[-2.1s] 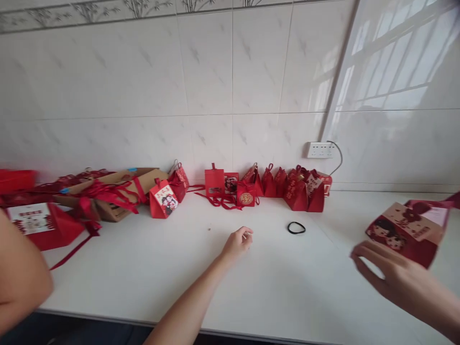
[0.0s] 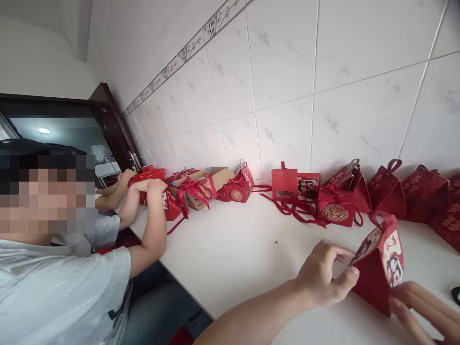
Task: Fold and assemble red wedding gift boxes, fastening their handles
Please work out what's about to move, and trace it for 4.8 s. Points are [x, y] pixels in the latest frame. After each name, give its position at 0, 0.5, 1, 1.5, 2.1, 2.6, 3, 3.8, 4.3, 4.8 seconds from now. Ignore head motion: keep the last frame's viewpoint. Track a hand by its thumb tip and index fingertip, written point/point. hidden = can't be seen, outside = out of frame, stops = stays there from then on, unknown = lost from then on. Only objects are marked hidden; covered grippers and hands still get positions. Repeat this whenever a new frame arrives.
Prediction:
red gift box with cartoon wedding couple: [377, 265] [376, 261] [376, 261] [376, 261] [378, 251] [370, 286] [357, 295] [352, 296] stops

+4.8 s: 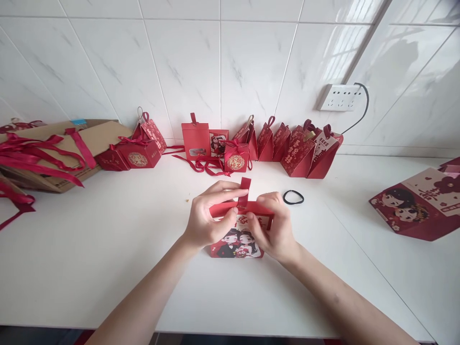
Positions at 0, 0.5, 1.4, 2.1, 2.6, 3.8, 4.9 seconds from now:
red gift box with cartoon wedding couple: [237, 233] [239, 236] [240, 238] [243, 206] [261, 179] [241, 183] [252, 183]
left hand: [235, 207]/[251, 195] [239, 207]/[252, 196] [238, 206]/[253, 195] [229, 192]/[217, 168] [248, 211]/[238, 183] [246, 212]/[232, 179] [225, 188]/[230, 180]
right hand: [252, 212]/[253, 201] [250, 209]/[255, 213] [252, 209]/[257, 214] [259, 191]/[257, 186] [272, 186]/[263, 181] [255, 188]/[252, 196] [275, 179]/[276, 204]

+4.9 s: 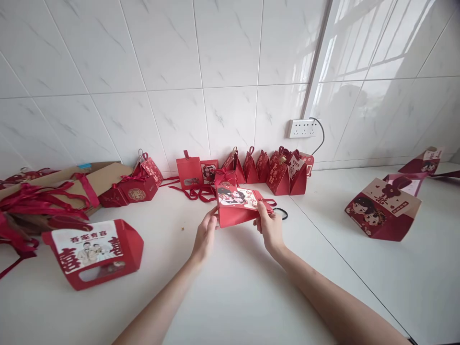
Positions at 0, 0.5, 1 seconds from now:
left hand: [215, 212]/[221, 205] [230, 228]/[207, 200] [232, 233]/[215, 204]
right hand: [256, 200]/[261, 222] [244, 208]/[246, 220] [247, 206]/[249, 218]

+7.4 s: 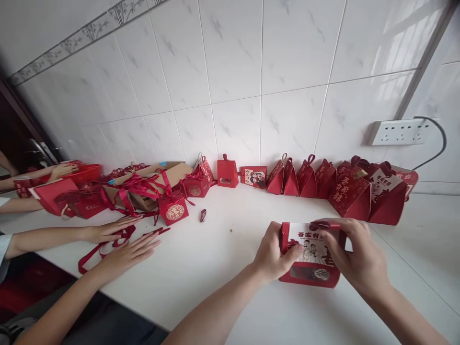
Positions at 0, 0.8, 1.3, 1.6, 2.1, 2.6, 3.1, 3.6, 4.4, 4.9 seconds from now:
red gift box with window and white flap: [310, 255] [303, 249] [303, 248] [303, 247] [302, 246] [303, 246] [299, 268] [297, 276] stops
small red handle strap: [203, 216] [226, 208] [244, 202] [257, 234] [268, 194] stops
left hand: [301, 244]/[291, 235] [214, 215]/[212, 213] [245, 206]/[242, 201] [259, 217]/[254, 233] [255, 219]/[258, 215] unknown
right hand: [322, 229]/[320, 225] [316, 229]/[316, 216] [315, 228]/[316, 214] [316, 229]/[316, 213] [316, 229]/[316, 214] [315, 228]/[317, 214] [308, 243]/[310, 238] [306, 245]/[304, 240] [306, 245]/[299, 241] [304, 244]/[299, 242]

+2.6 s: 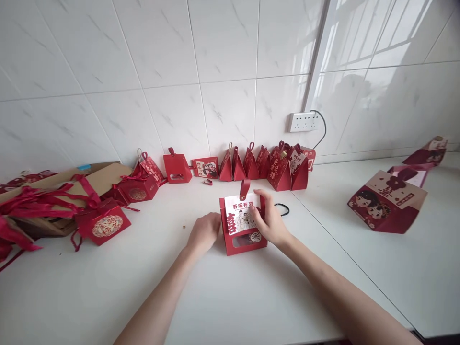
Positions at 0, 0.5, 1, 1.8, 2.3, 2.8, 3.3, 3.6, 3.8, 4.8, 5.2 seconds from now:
red gift box with window and white flap: [243, 225] [235, 246] [233, 254] [234, 253] stops
right hand: [251, 207]/[252, 195] [243, 222]/[242, 217] [241, 225]/[238, 220] [242, 224]/[235, 223] [242, 223]/[236, 224] [241, 224]/[235, 224] [241, 224]/[240, 222] [241, 221]/[242, 219] stops

